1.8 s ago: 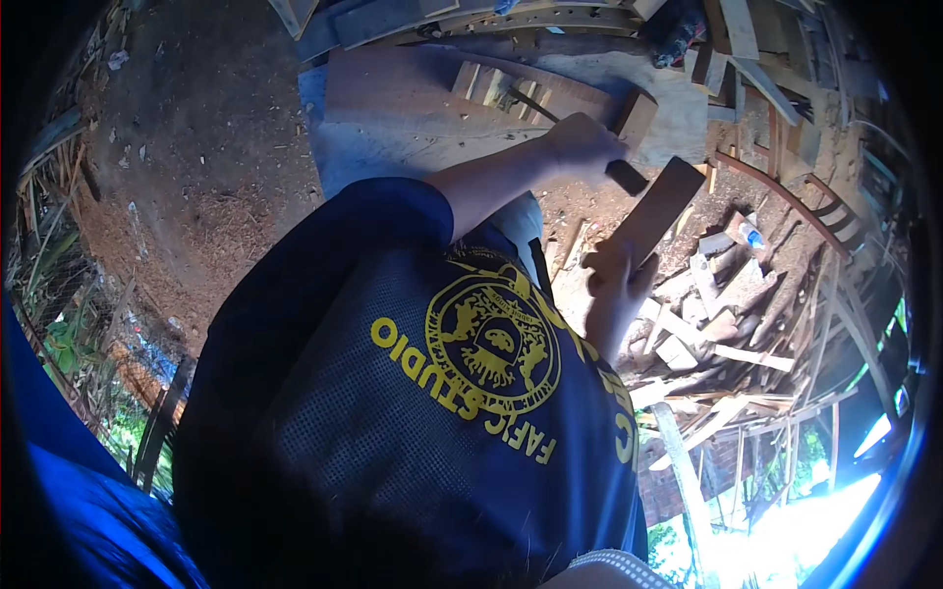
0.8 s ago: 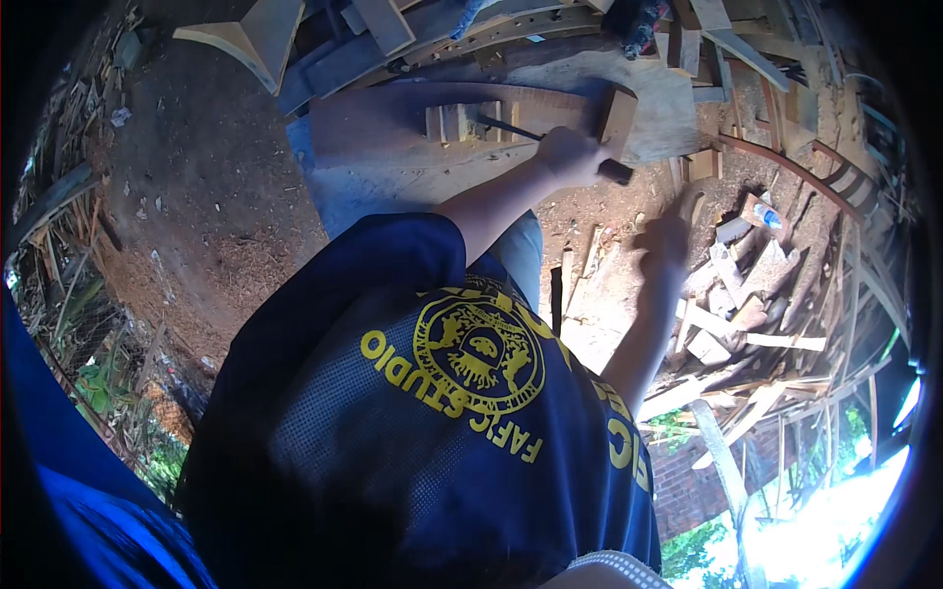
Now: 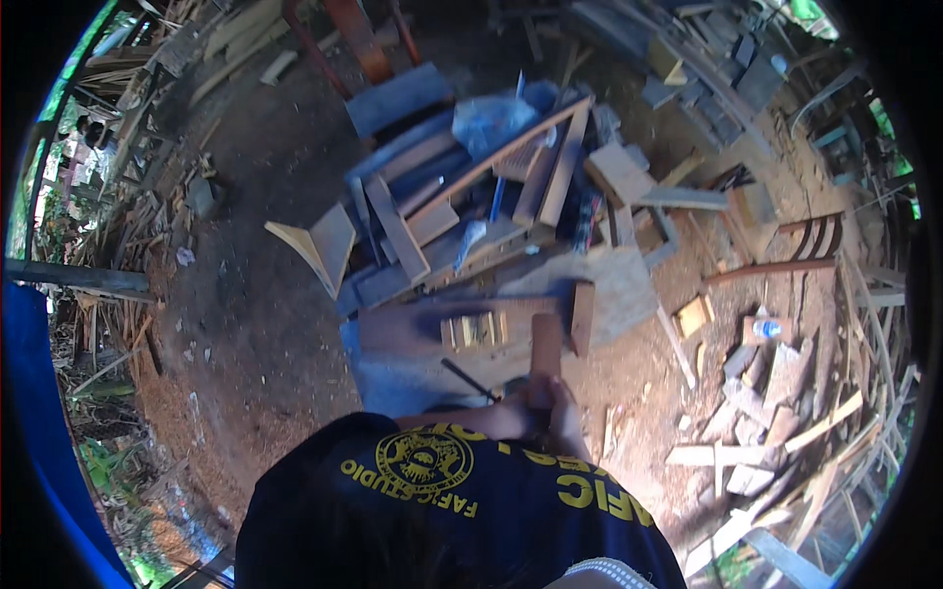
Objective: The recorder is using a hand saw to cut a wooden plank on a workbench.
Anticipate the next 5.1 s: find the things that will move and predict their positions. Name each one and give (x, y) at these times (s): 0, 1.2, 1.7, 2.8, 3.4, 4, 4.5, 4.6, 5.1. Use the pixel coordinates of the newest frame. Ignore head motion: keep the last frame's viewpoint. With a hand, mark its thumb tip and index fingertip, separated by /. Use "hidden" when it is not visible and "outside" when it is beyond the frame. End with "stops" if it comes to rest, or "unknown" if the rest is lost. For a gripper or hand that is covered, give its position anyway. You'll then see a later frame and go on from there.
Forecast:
chisel with dark handle: (489, 395) (615, 383) (679, 395) (635, 282) (606, 280) stops
flat brown wooden mallet stick: (545, 353) (691, 327) hidden (700, 287) (655, 263) (634, 266) (635, 265) (629, 279) (612, 269)
notched light wooden block: (474, 330) (470, 333) (479, 330) (485, 355) (488, 363) (487, 363) (489, 361) (483, 367) (499, 357)
left hand: (539, 427)/(551, 420) (511, 367)/(490, 323) (457, 342)/(452, 322) (503, 376)/(478, 375) (501, 388)/(481, 376) (497, 388)/(477, 376) (500, 388)/(478, 372) (492, 388)/(463, 374) (507, 386)/(477, 363)
right hand: (554, 378)/(543, 376) (692, 340)/(674, 334) (747, 417)/(737, 402) (692, 276)/(678, 280) (651, 266)/(640, 267) (632, 278)/(636, 279) (629, 295)/(634, 292) (628, 301)/(631, 295) (624, 289)/(630, 264)

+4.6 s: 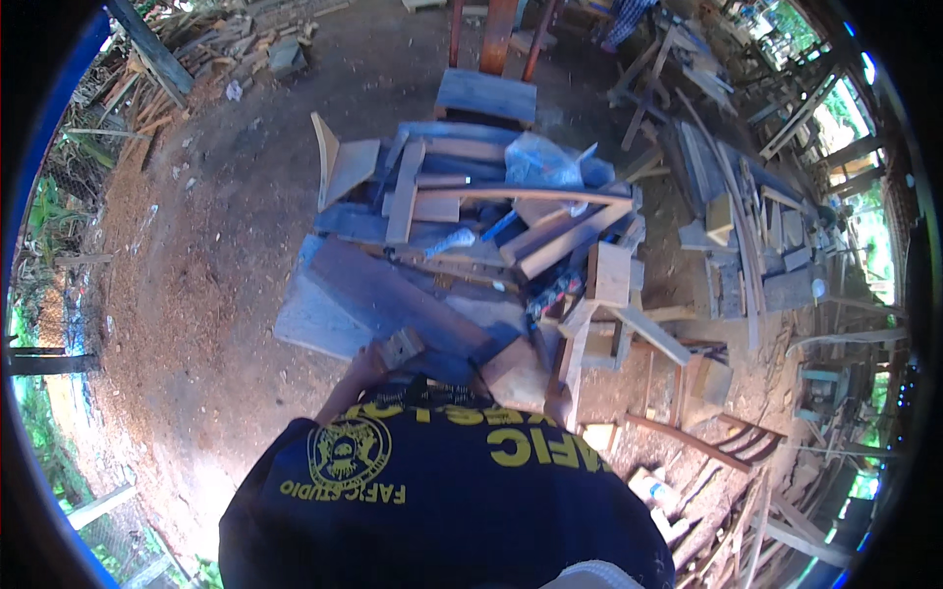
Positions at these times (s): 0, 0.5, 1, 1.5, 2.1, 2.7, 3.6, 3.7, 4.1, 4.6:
flat brown wooden mallet stick: (563, 368) (555, 350) stops
notched light wooden block: (398, 349) (418, 349) (484, 362) (505, 340) (498, 336) (499, 344) (509, 362) (519, 372) (517, 389) (501, 379)
left hand: (392, 370)/(379, 342) (404, 375)/(396, 341) (465, 368)/(479, 339) (414, 365)/(406, 335) (393, 366)/(385, 347) (377, 350)/(374, 342) (349, 299)/(338, 275) (368, 282)/(352, 264) (450, 369)/(466, 351) (360, 292)/(355, 282)
right hand: (550, 385)/(556, 383) (553, 372)/(573, 357) (475, 382)/(497, 349) (481, 364)/(523, 356) (475, 361)/(515, 345) (472, 359)/(512, 352) (485, 380)/(513, 385) (495, 389)/(520, 390) (511, 410)/(533, 414) (497, 397)/(505, 402)

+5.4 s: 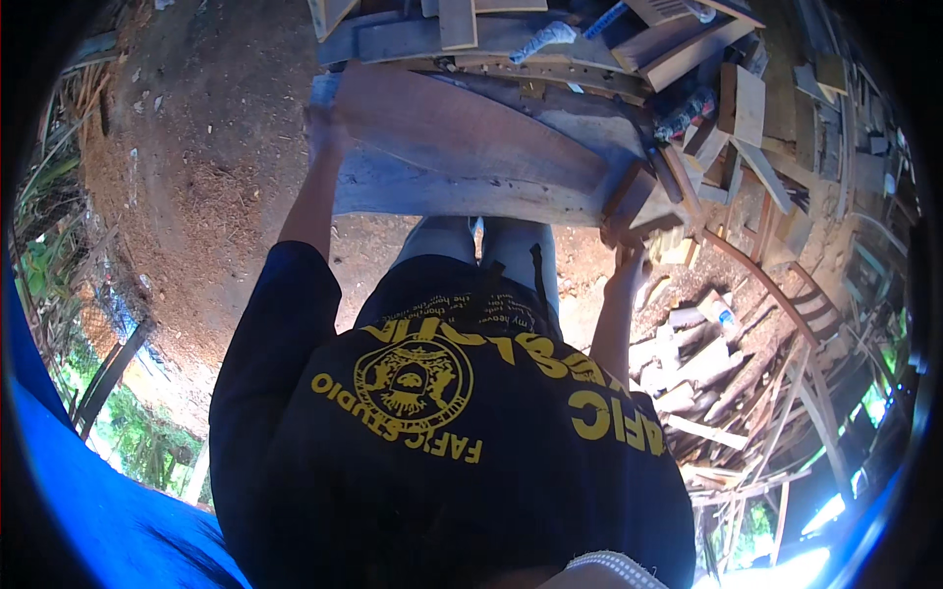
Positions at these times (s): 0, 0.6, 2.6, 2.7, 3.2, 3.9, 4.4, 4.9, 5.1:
notched light wooden block: (647, 231) (653, 211) (650, 194) stops
wide curved brown board: (469, 130) (496, 148) stops
left hand: (336, 104)/(312, 101) (381, 154)/(346, 156) unknown
right hand: (640, 240)/(638, 240) (646, 224)/(669, 218) (567, 135)/(586, 108) (566, 135)/(586, 108) (568, 134)/(588, 108) (566, 137)/(586, 108) (567, 141)/(589, 112) (602, 222)/(635, 243) (595, 216)/(610, 224)

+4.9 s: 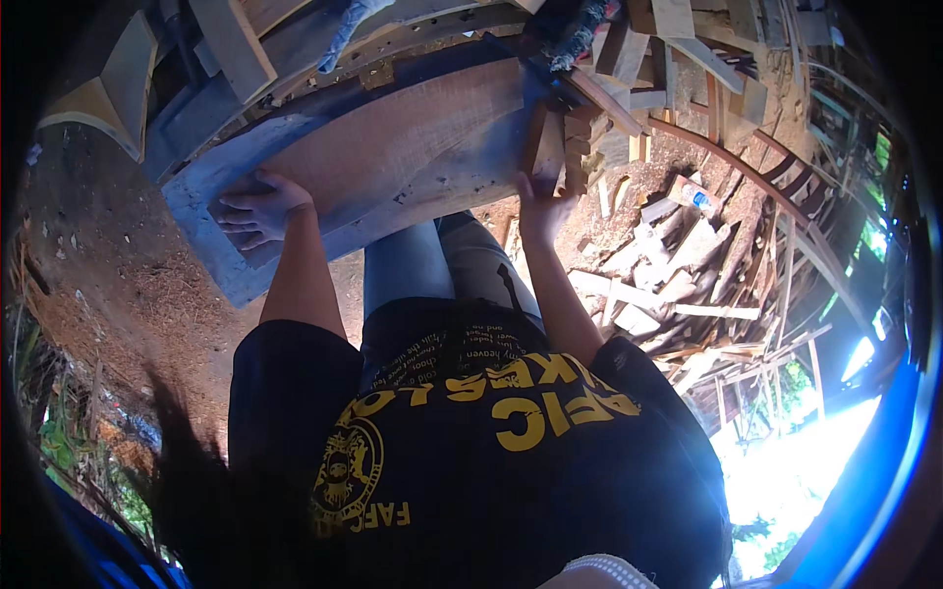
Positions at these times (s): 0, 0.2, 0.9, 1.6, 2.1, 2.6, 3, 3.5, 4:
reddish-brown angled wooden block: (544, 147) (534, 146) (315, 186) (321, 188) (295, 211) (283, 219) (277, 212) (273, 205) (270, 199)
left hand: (257, 170)/(218, 203) (258, 170)/(219, 202) (256, 182)/(225, 199) (269, 166)/(230, 182) (278, 180)/(252, 164) (275, 183)/(236, 177) (275, 194)/(241, 174) (286, 193)/(247, 171) (285, 194)/(246, 172)
right hand: (522, 180)/(569, 187) (509, 182)/(531, 181) (377, 192)/(376, 156) (426, 93)/(467, 61) (421, 95)/(464, 62) (422, 96)/(463, 64) (426, 93)/(467, 63) outside (563, 25)/(528, 17)

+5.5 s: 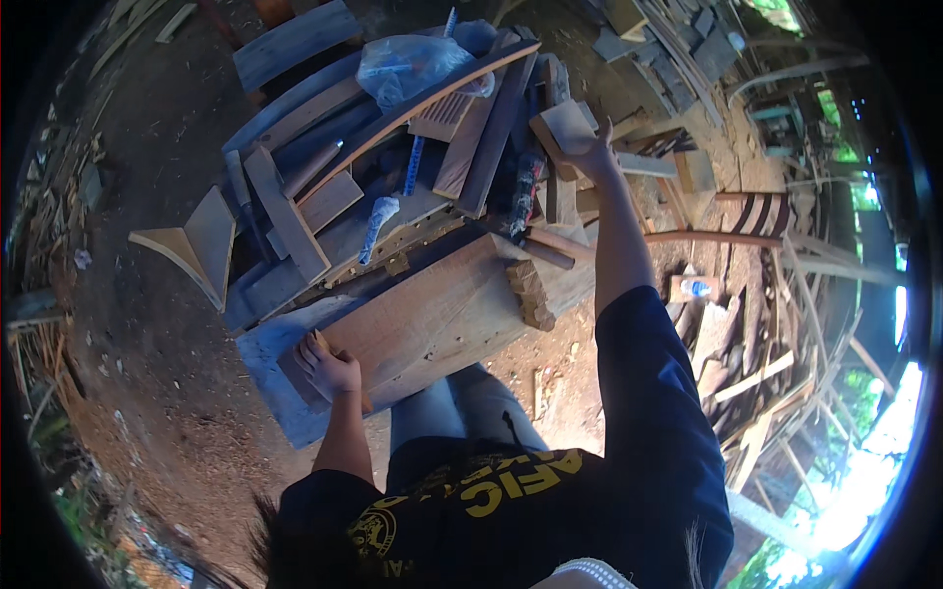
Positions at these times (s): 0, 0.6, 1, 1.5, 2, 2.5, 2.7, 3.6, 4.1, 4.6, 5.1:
left hand: (338, 352)/(310, 332) (343, 351)/(313, 331) (345, 355)/(312, 336) (346, 350)/(315, 330) (356, 342)/(318, 327) (347, 375)/(318, 373) (409, 448)/(394, 448) (623, 466)/(618, 451) (630, 413)/(617, 410) (647, 444)/(637, 441) (624, 428)/(611, 428)
right hand: (562, 157)/(616, 118) (558, 138)/(592, 119) (501, 196)/(526, 166) (451, 280)/(452, 248) (451, 262)/(453, 237) (356, 290)/(338, 271) (332, 337)/(309, 328) (410, 462)/(402, 464) (410, 506)/(401, 499) (519, 551)/(513, 550) (604, 532)/(596, 529)

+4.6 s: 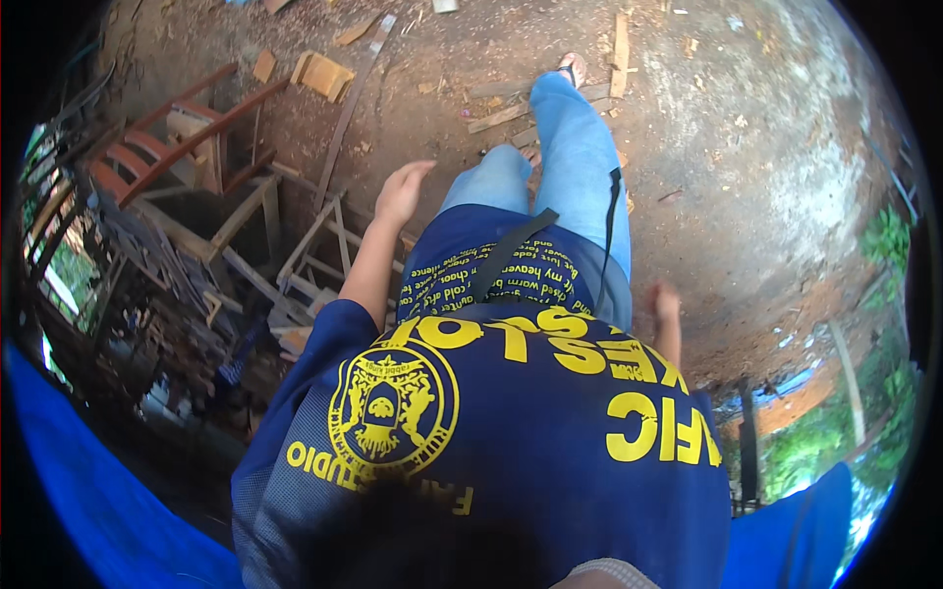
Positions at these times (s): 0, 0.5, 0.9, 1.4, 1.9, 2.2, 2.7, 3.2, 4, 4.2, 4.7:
long pale wooden slat: (508, 113) (508, 113) (508, 113) (508, 113) (508, 113) (508, 113) (556, 117) (538, 209) (590, 338) (589, 339) (535, 353)
left hand: (414, 172)/(425, 168) (405, 236)/(417, 236) (368, 228)/(372, 227) (350, 229)/(354, 227) (428, 205)/(429, 202) (508, 146)/(502, 143) (521, 141)/(515, 125) (495, 229)/(507, 210) (520, 358)/(553, 348) (516, 364)/(546, 361) (483, 384)/(491, 377)
right hand: (658, 273)/(651, 278) (698, 123)/(693, 124) (603, 195)/(607, 193) (558, 191)/(562, 181) (598, 245)/(606, 237) (556, 249)/(590, 231) (568, 241)/(605, 228) (552, 250)/(578, 235) (681, 279)/(667, 277) (712, 285)/(704, 284) (624, 292)/(626, 274)

